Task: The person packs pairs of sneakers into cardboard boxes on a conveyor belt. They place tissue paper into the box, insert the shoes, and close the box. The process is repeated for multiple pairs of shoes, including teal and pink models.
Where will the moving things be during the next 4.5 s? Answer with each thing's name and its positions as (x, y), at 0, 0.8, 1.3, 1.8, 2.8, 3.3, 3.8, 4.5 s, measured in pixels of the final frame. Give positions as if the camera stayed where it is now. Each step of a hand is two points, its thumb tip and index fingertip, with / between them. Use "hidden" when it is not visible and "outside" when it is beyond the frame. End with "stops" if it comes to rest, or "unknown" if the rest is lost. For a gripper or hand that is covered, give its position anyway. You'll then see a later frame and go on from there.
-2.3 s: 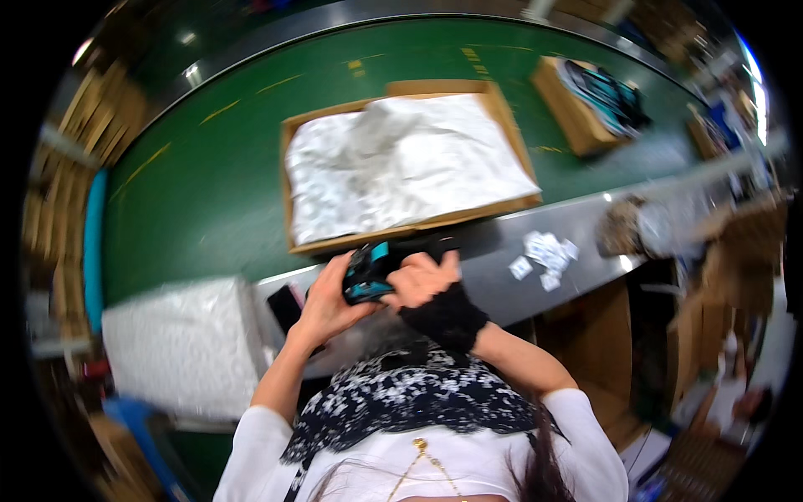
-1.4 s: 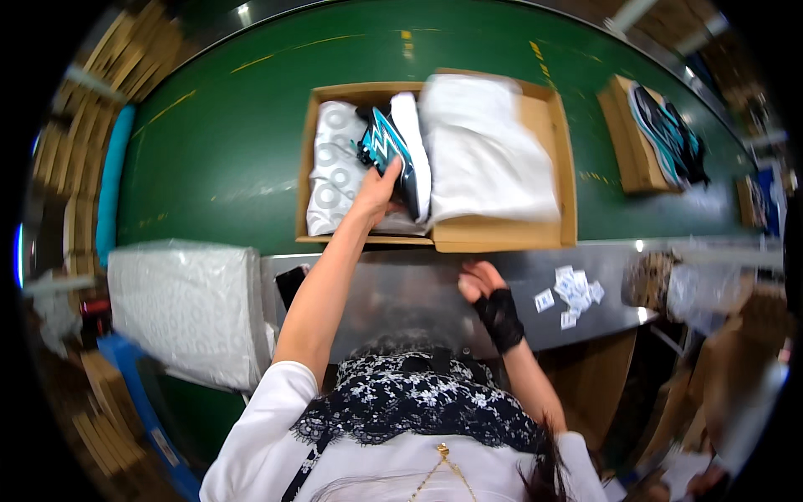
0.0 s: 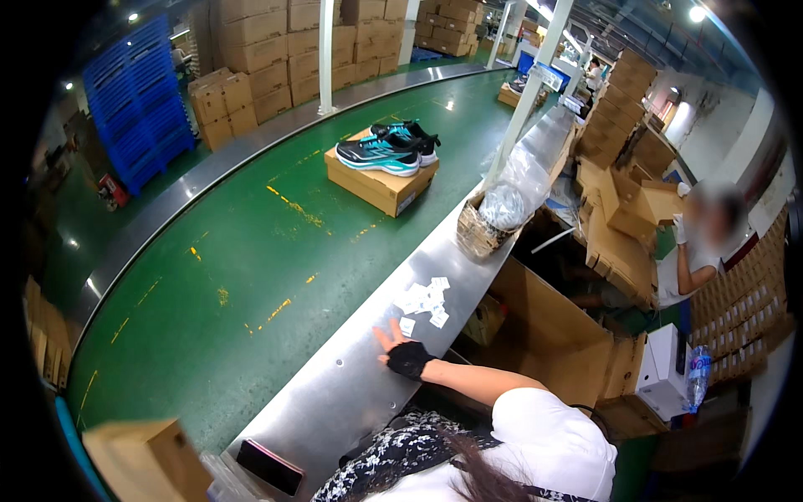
brown cardboard shoebox: (380, 179) (380, 179) (379, 183) (340, 246) (340, 246) (333, 245) (328, 217) (311, 254)
black and teal sneaker: (378, 154) (378, 154) (378, 154) (378, 154) (321, 374) (348, 422) stops
black and teal sneaker: (408, 137) (408, 137) (408, 137) (408, 137) (318, 317) (327, 360) (316, 380) (316, 380)
small white desiccant packet: (406, 326) (367, 359) (335, 395) (343, 407) (246, 352) (263, 327) (277, 306) (298, 319)
left hand: (203, 480)/(207, 463) (315, 382)/(323, 379) (318, 393)/(324, 393) (324, 404)/(329, 403) (269, 332)/(267, 355) (303, 344)/(295, 358) (288, 291)/(293, 306) (300, 311)/(276, 306)
right hand: (380, 360)/(372, 330) (377, 363)/(377, 362) (385, 202)/(389, 209) (388, 262)/(380, 246) (337, 355)/(331, 327) (343, 307)/(327, 282) (351, 260)/(328, 242) (379, 230)/(376, 214)

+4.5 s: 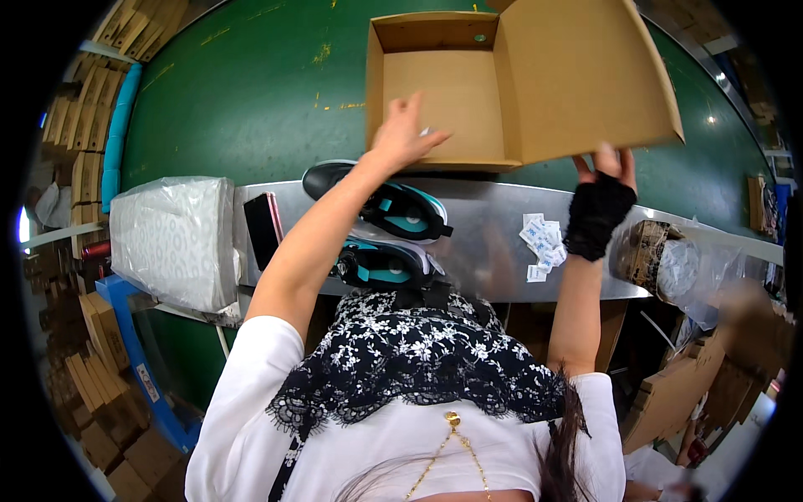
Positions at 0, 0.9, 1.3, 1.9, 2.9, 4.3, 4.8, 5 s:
brown cardboard shoebox: (502, 88) (471, 99) stops
black and teal sneaker: (380, 264) (380, 264) (380, 264) (380, 264) (380, 264) (355, 253) (497, 38) (461, 114)
white patterned tissue sheet: hidden (171, 234) (167, 230) (197, 195) (476, 153) (491, 74) (427, 66) (443, 86)
small white desiccant packet: (425, 132) (375, 147) stops
left hand: (435, 127)/(417, 100) (198, 250)/(188, 253) (189, 256)/(180, 251) (163, 162)/(168, 153) (311, 178)/(322, 144) (336, 97)/(346, 106) (252, 81)/(289, 90) (270, 64)/(281, 88)
right hand: (594, 151)/(605, 133) (476, 225)/(479, 218) (472, 220)/(474, 216) (405, 179)/(439, 135) (653, 185)/(660, 189) (386, 264)/(390, 262) (490, 92)/(491, 88) (451, 129)/(460, 123)

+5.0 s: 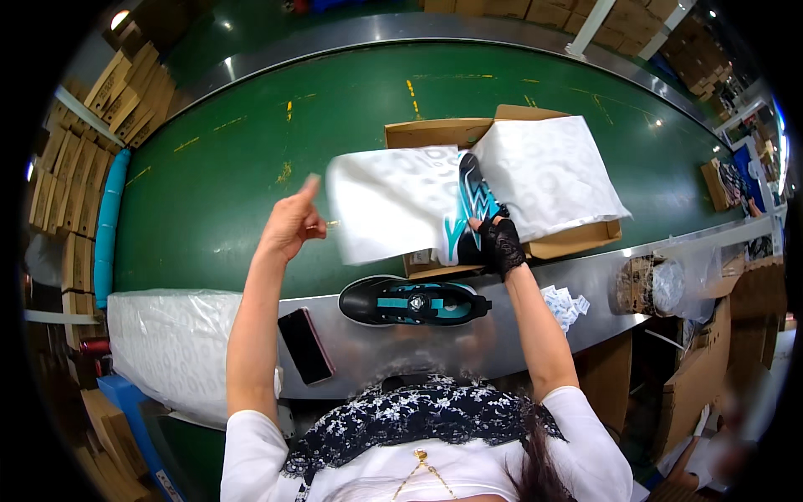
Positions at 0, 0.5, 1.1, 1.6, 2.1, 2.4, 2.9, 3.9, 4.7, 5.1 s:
brown cardboard shoebox: (499, 191) (499, 191) (498, 196) (484, 190) (484, 190) (484, 190) (463, 191) (407, 222) (447, 302) (244, 299)
black and teal sneaker: (414, 302) (414, 302) (414, 302) (416, 308) (426, 301) (400, 222) (433, 192) hidden hidden hidden
white patterned tissue sheet: (464, 191) (502, 188) (497, 190) (499, 192) (495, 192) (495, 192) (495, 192) hidden hidden hidden
left hand: (307, 178)/(318, 202) (450, 270)/(430, 203) (453, 243)/(451, 206) (435, 239)/(425, 195) (400, 327)/(386, 285) (379, 266)/(364, 225) (426, 199)/(432, 213) (337, 234)/(356, 231) (377, 335)/(384, 319) (215, 393)/(226, 365)
right hand: (471, 227)/(477, 220) (447, 224)/(450, 217) (499, 263)/(505, 249) (440, 323)/(447, 312) (461, 319)/(465, 306) (501, 290)/(509, 277) (519, 251)/(509, 247) (485, 284)/(458, 247) (389, 226)/(401, 211) outside

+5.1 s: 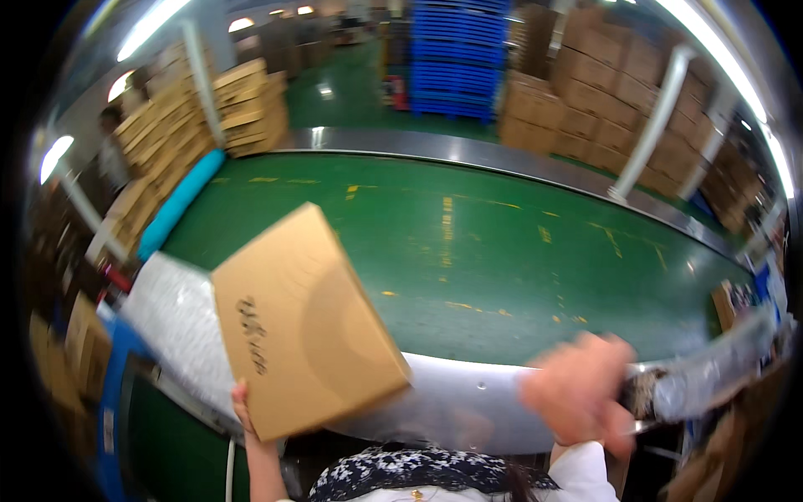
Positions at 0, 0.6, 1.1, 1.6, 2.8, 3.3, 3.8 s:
left hand: (241, 385)/(263, 370) (290, 396)/(309, 389) (357, 461)/(365, 452) (383, 443)/(386, 432) (413, 453)/(409, 450) (358, 370)/(322, 366) (355, 375)/(318, 364)
right hand: (598, 422)/(567, 410) outside (482, 497)/(482, 499) (505, 472)/(505, 469) outside outside outside/(449, 501)

